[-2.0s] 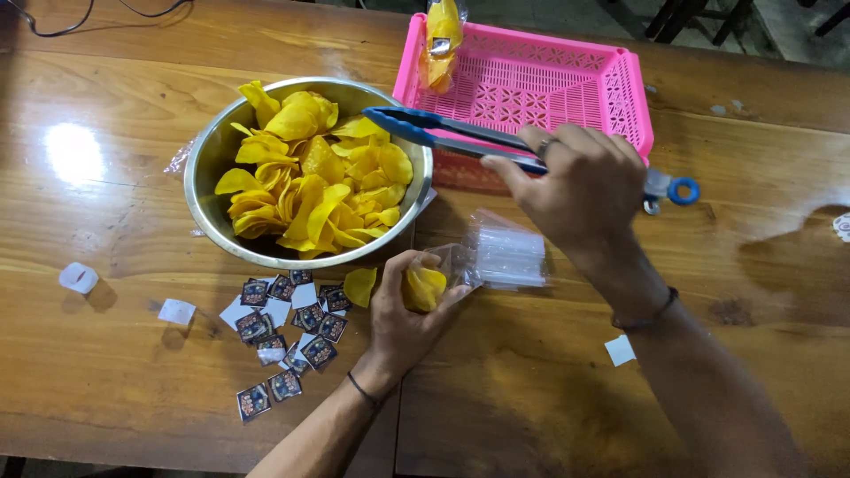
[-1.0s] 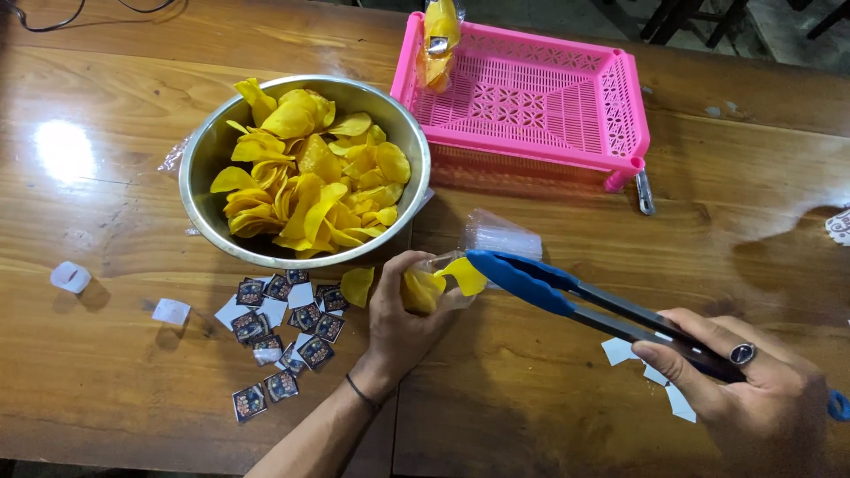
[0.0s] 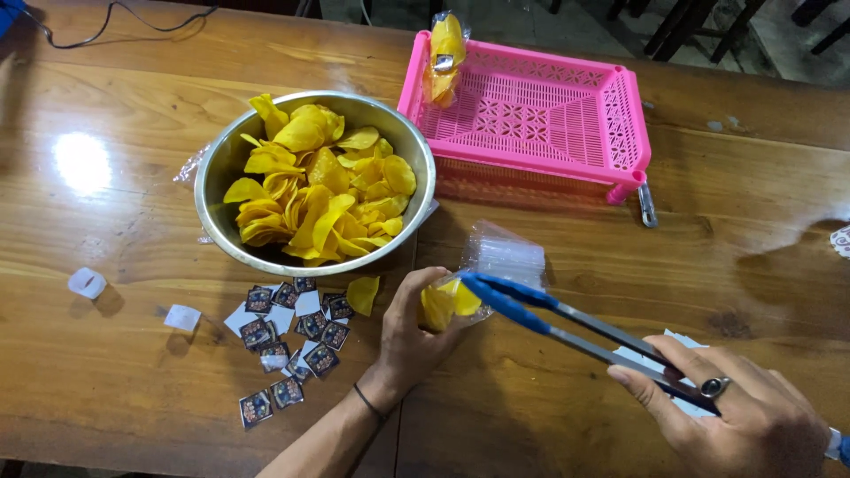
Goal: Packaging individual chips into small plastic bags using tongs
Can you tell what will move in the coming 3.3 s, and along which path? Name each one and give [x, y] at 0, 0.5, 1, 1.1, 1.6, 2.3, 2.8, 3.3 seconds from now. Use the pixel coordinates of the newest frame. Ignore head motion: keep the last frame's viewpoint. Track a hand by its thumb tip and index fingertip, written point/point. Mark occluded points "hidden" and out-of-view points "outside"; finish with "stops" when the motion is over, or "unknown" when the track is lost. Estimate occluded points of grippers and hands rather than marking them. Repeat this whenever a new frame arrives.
blue-tipped metal tongs: [631, 353] [633, 361] [638, 363] [644, 358] [655, 337] [557, 184] [524, 198] [514, 180]
small clear plastic bag of chips: [448, 301] [442, 305] [454, 318] [455, 321] [449, 308] [451, 303] stops
left hand: [472, 315]/[443, 274] [472, 318]/[442, 275] [490, 337]/[459, 281] [478, 323]/[460, 283] [476, 323]/[448, 280] [483, 321]/[450, 269] [483, 322]/[452, 278] [482, 314]/[447, 273]
right hand: [624, 362]/[657, 335] [628, 374]/[655, 341] [632, 376]/[671, 343] [649, 370]/[684, 338] [650, 365]/[686, 315] [498, 272]/[512, 259] [485, 280]/[491, 267] [515, 246]/[514, 226]

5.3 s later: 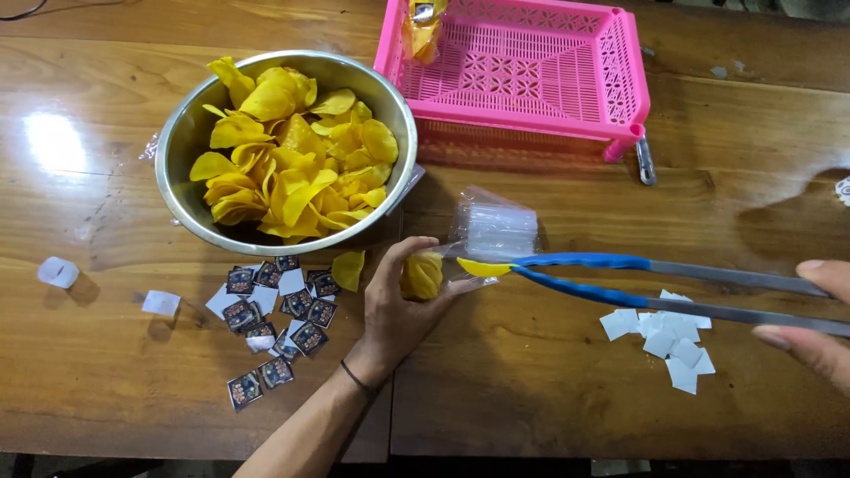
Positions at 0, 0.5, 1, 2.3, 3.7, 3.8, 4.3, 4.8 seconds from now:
blue-tipped metal tongs: hidden [672, 278] hidden [587, 177] [652, 305] [648, 301] [649, 322] [566, 194]
small clear plastic bag of chips: [430, 274] [441, 281] [425, 271] [424, 272] [438, 275] [439, 277] [448, 292] [432, 276]
yellow chip: hidden hidden hidden [381, 161] [457, 262] [452, 260] hidden hidden
left hand: [473, 288]/[428, 244] [471, 297]/[447, 250] [459, 282]/[419, 239] [463, 284]/[416, 242] [468, 289]/[432, 245] [468, 289]/[433, 246] [476, 294]/[458, 259] [470, 289]/[421, 234]

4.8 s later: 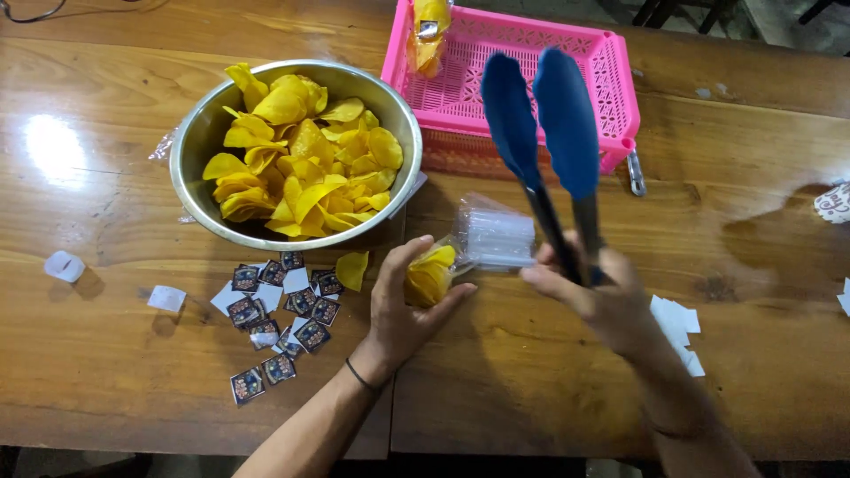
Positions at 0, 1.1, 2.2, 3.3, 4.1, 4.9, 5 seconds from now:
blue-tipped metal tongs: [560, 199] [537, 128] [462, 132] [597, 219] [614, 259] [604, 260] [606, 261]
small clear plastic bag of chips: [433, 275] [440, 263] [437, 277] [417, 254] [424, 263] [417, 259] [417, 258]
yellow chip: hidden hidden hidden [409, 190] [432, 232] [423, 234] [422, 235]
left hand: [469, 289]/[423, 234] [470, 294]/[432, 239] [473, 304]/[447, 260] [456, 274]/[421, 243] [461, 278]/[422, 238] [459, 280]/[417, 234] [459, 280]/[417, 232]
right hand: [526, 277]/[542, 262] [469, 229]/[487, 205] [454, 160]/[477, 136] [586, 236]/[619, 203] [615, 267]/[634, 241] [602, 287]/[638, 241] [602, 287]/[635, 241]

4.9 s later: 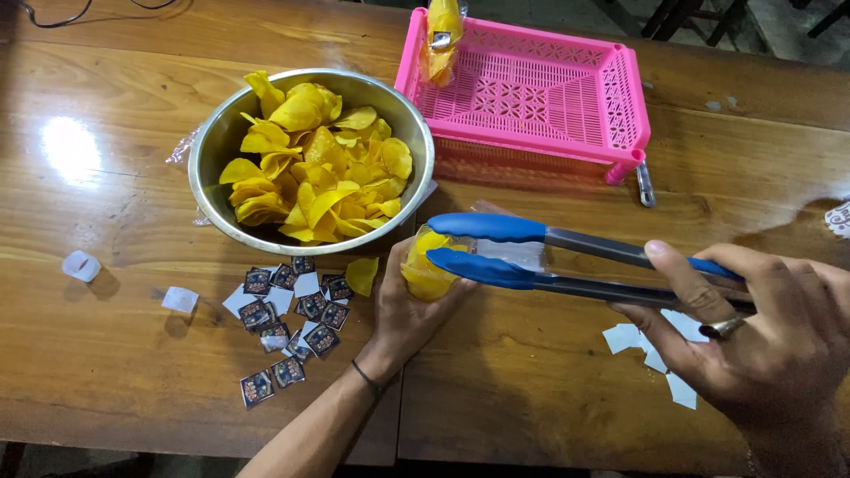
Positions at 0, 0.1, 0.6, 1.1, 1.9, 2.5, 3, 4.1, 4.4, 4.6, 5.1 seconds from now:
blue-tipped metal tongs: [618, 271] [619, 273] [636, 281] [629, 283] [627, 187] [481, 156] [557, 198] [631, 234] [570, 185] [503, 163] [457, 166]
small clear plastic bag of chips: [429, 266] [429, 265] [432, 271] [432, 267] [424, 258] [433, 263] [424, 256] [443, 275] [450, 280] [447, 276] [442, 270]
yellow chip: hidden hidden hidden hidden hidden hidden [396, 170] [462, 275] [474, 283] [468, 279] [464, 271]
right hand: [615, 298]/[652, 254] [615, 298]/[649, 253] [631, 297]/[648, 265] [631, 302]/[636, 267] [623, 225]/[673, 159] [443, 179]/[455, 142] [555, 220]/[573, 185] [635, 262]/[657, 206] [538, 217]/[569, 151] [466, 190]/[491, 141] [441, 182]/[453, 157]

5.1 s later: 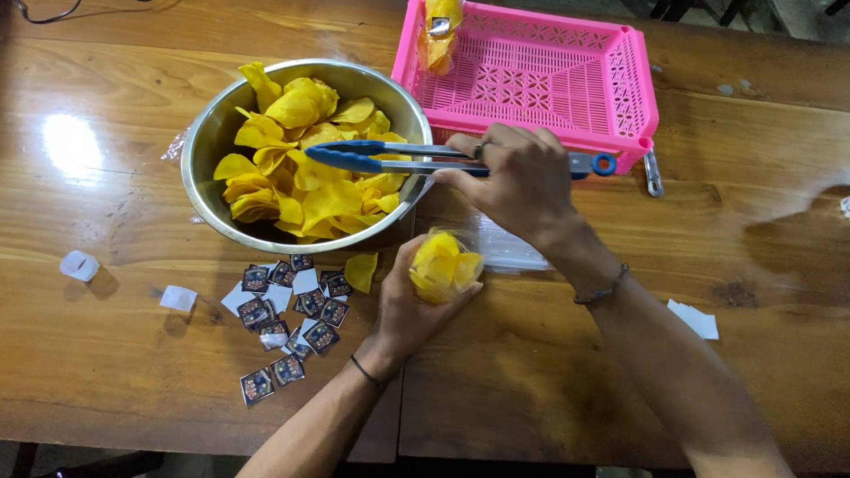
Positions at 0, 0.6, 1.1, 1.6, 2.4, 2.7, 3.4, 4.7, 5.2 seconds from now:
blue-tipped metal tongs: [458, 159] [487, 159] [494, 154] [499, 158] [494, 131] [534, 143] [665, 228] hidden [661, 182]
small clear plastic bag of chips: [444, 267] [435, 256] [434, 254] [432, 253] [429, 251] [432, 252] [441, 262] [455, 268] [459, 268]
yellow chip: [466, 268] [455, 256] [454, 255] [453, 253] [451, 251] [452, 252] hidden hidden hidden
small round yellow chip: hidden hidden hidden hidden hidden [375, 150] [455, 254] hidden [486, 264]
left hand: [475, 289]/[432, 235] [472, 282]/[425, 233] [471, 280]/[425, 231] [470, 279]/[427, 232] [464, 275]/[425, 241] [468, 278]/[428, 238] [470, 280]/[430, 237] [463, 285]/[442, 235] [464, 287]/[446, 237]
right hand: [442, 177]/[455, 150] [472, 173]/[493, 141] [482, 169]/[504, 137] [483, 179]/[504, 138] [459, 152]/[469, 116] [517, 166]/[531, 125] [673, 239]/[688, 197] unknown

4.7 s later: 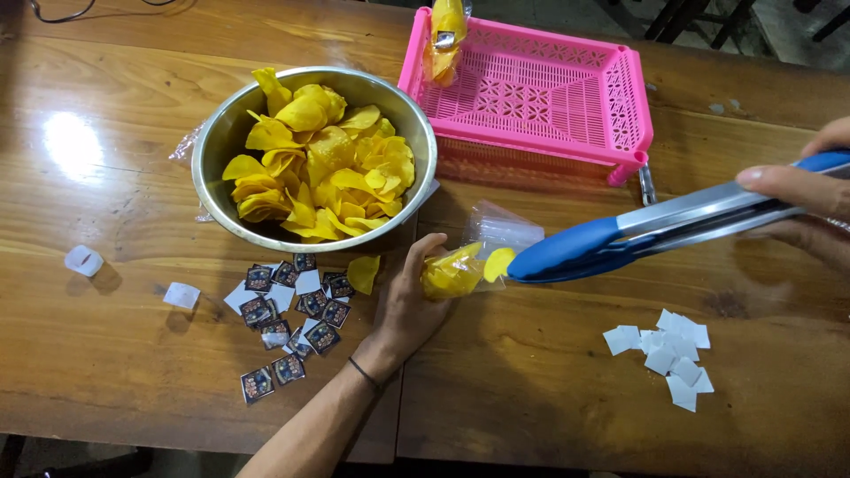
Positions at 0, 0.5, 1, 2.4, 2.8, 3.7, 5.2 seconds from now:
blue-tipped metal tongs: hidden [652, 191] [638, 175] [622, 188] [625, 148] [424, 176] [536, 155]
small clear plastic bag of chips: [453, 272] [457, 272] [455, 275] [437, 270] [437, 267] [438, 267] [421, 253]
left hand: [460, 288]/[442, 239] [461, 291]/[445, 241] [468, 294]/[447, 243] [475, 299]/[426, 240] [475, 295]/[422, 240] [470, 293]/[418, 232] [461, 280]/[416, 230]

